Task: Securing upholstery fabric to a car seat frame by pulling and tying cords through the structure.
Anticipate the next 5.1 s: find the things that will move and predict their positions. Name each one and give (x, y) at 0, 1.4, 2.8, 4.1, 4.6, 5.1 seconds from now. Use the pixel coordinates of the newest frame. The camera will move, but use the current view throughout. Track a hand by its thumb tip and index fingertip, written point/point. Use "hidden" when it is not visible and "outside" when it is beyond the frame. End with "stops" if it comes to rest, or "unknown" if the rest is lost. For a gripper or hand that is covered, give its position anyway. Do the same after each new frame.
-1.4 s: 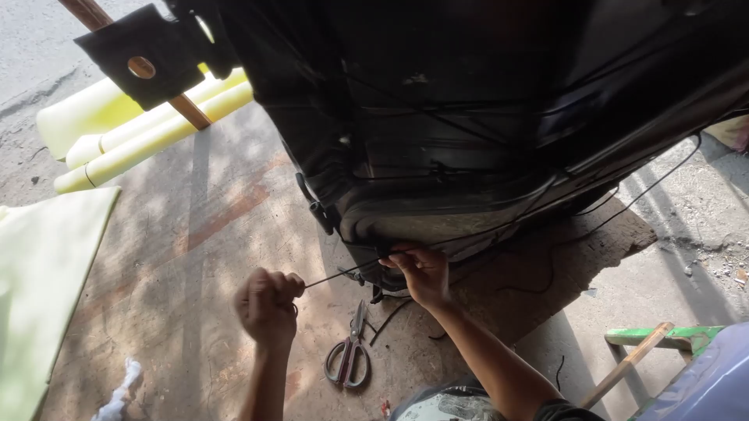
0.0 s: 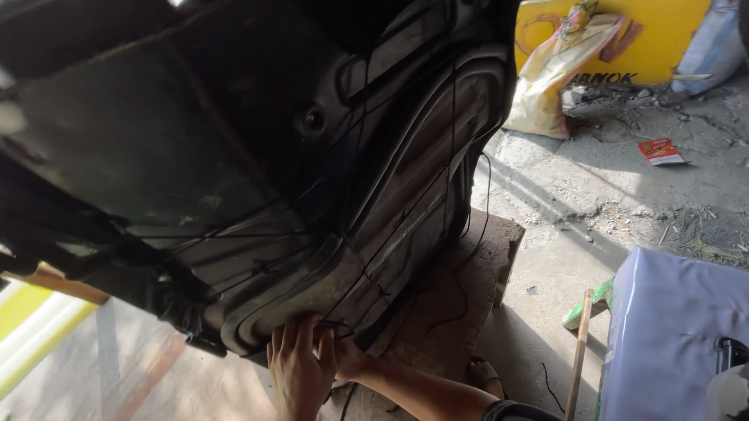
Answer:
scissors with maroon and grey handles: hidden outside outside (288, 368) outside hidden
black tie cord: (332, 326) (298, 372) (308, 347) (296, 370) hidden hidden
left hand: (329, 332)/(319, 319) outside outside (287, 379)/(274, 384) outside unknown
right hand: (314, 345)/(328, 358) (298, 321)/(303, 332) (327, 346)/(326, 342) (308, 391)/(310, 403) (413, 366)/(418, 354) (501, 183)/(522, 168)

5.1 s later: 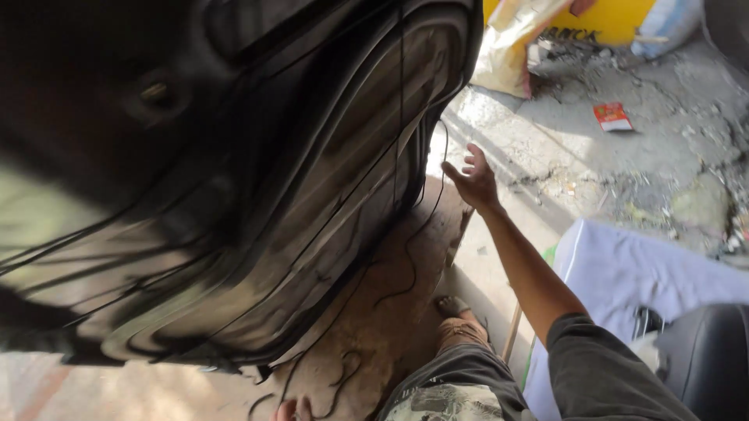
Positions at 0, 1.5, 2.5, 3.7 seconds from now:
black tie cord: (438, 199) (413, 198) (406, 194) (396, 163)
right hand: (444, 167)/(468, 150) (423, 150)/(417, 156) (414, 164)/(410, 182) (431, 125)/(430, 126)

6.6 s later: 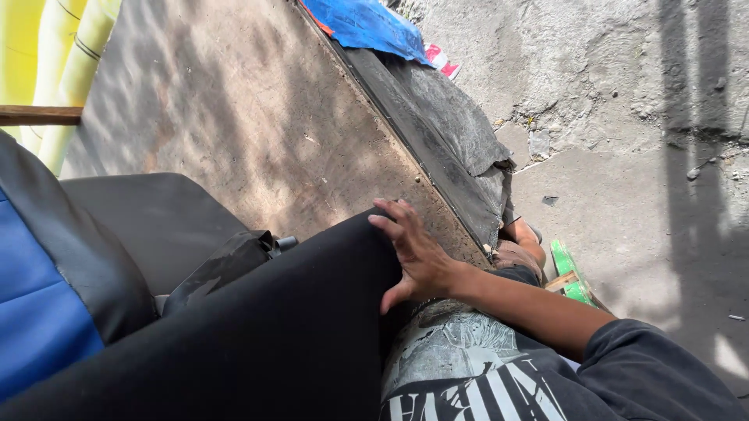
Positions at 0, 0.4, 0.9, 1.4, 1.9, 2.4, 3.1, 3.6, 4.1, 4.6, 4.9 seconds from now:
black tie cord: hidden hidden (345, 335) (349, 325) (346, 323) (335, 329) (346, 333) (352, 333) (323, 362) (337, 329) (319, 326)
left hand: (418, 396)/(413, 415) (414, 344)/(406, 364) (334, 363)/(334, 350) (328, 358)/(324, 359) (340, 387)/(345, 375) (300, 365)/(297, 354) (342, 338)/(330, 334) (385, 338)/(383, 336) (295, 388)/(313, 393) (316, 341)/(315, 338) (300, 346)/(305, 357)
right hand: (385, 313)/(371, 221) (373, 316)/(383, 322) (371, 305)/(389, 323) (369, 285)/(377, 291) (355, 267)/(365, 272) (351, 284)/(361, 283) (343, 317)/(357, 329) (336, 340)/(345, 345) (334, 340)/(340, 345) (348, 316)/(355, 322) (348, 305)/(349, 317)

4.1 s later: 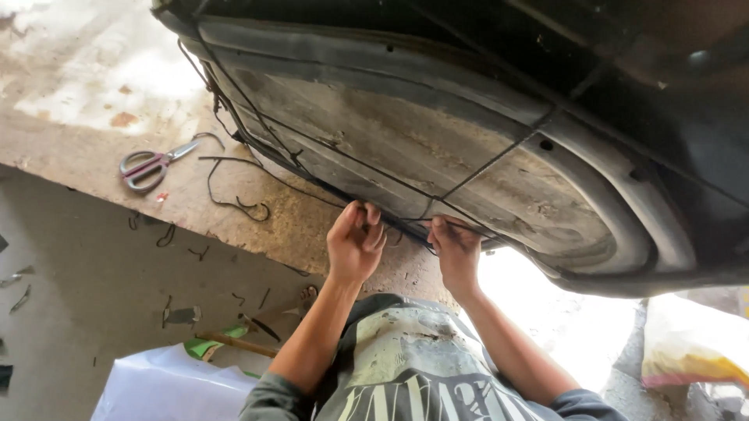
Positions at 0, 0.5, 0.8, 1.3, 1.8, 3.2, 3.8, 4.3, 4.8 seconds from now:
black tie cord: (406, 219) (411, 213) (406, 197) (393, 207) (377, 206) (350, 192) (366, 190) (343, 195) (332, 175)
left hand: (355, 209)/(355, 229) (380, 206)/(373, 205) (383, 193)/(374, 203) (380, 189)/(372, 196) (367, 206)/(351, 206) (292, 167)/(284, 152) (340, 208)/(329, 202) (290, 175)/(279, 162) (279, 145)/(261, 147)
right hand: (435, 216)/(424, 224) (443, 217)/(431, 226) (439, 213)/(430, 220) (404, 219)/(412, 217) (421, 209)/(424, 206) (431, 201)/(426, 200) (426, 202)/(422, 200) (423, 215)/(425, 215) (421, 228)/(431, 232)

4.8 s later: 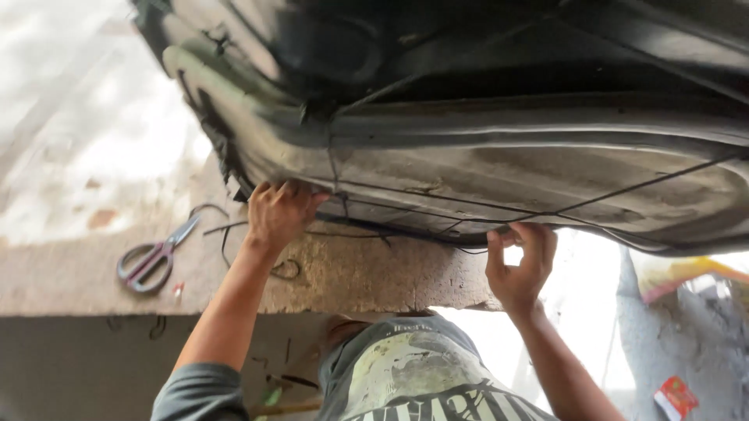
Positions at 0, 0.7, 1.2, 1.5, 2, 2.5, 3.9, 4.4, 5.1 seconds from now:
scissors with maroon and grey handles: (154, 257) (154, 257) (154, 257) (154, 257) (154, 257) (154, 257) (80, 178) (105, 170) (112, 167)
black tie cord: (410, 210) (380, 211) (380, 211) (380, 211) (380, 211) hidden hidden hidden hidden
left hand: (323, 195)/(302, 202) (309, 190)/(290, 194) (305, 197)/(284, 199) (303, 197)/(283, 196) (288, 192)/(272, 195) (170, 178)/(161, 187) (174, 177)/(185, 164) (195, 181)/(210, 165) (208, 181)/(206, 176)
right hand: (490, 233)/(501, 234) (416, 225)/(426, 220) (501, 190)/(479, 193) (513, 201)/(487, 217) (312, 232)/(316, 208) (246, 208)/(263, 199) (239, 181)/(244, 186) (231, 173)/(233, 189) (222, 177)/(231, 189)

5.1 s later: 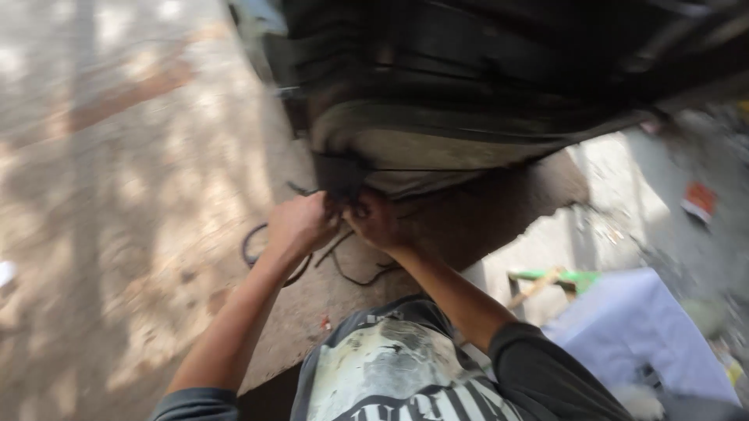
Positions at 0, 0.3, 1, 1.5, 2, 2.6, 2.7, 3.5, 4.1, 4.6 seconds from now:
scissors with maroon and grey handles: (272, 246) (282, 299) (270, 328) (270, 328) (270, 328) (293, 294) (290, 278) (267, 264) (273, 255) (265, 278)
loose black cord length: (334, 246) (334, 246) (334, 243) (330, 250) (339, 245) (317, 248) (317, 248) (317, 248) hidden hidden
left hand: (338, 214)/(325, 210) (309, 269)/(299, 271) (327, 253)/(325, 249) (324, 228)/(330, 225) (337, 207)/(333, 207) (318, 274)/(310, 275) (322, 258)/(318, 251) (321, 233)/(327, 210) (337, 217)/(336, 207) (335, 221)/(327, 209)

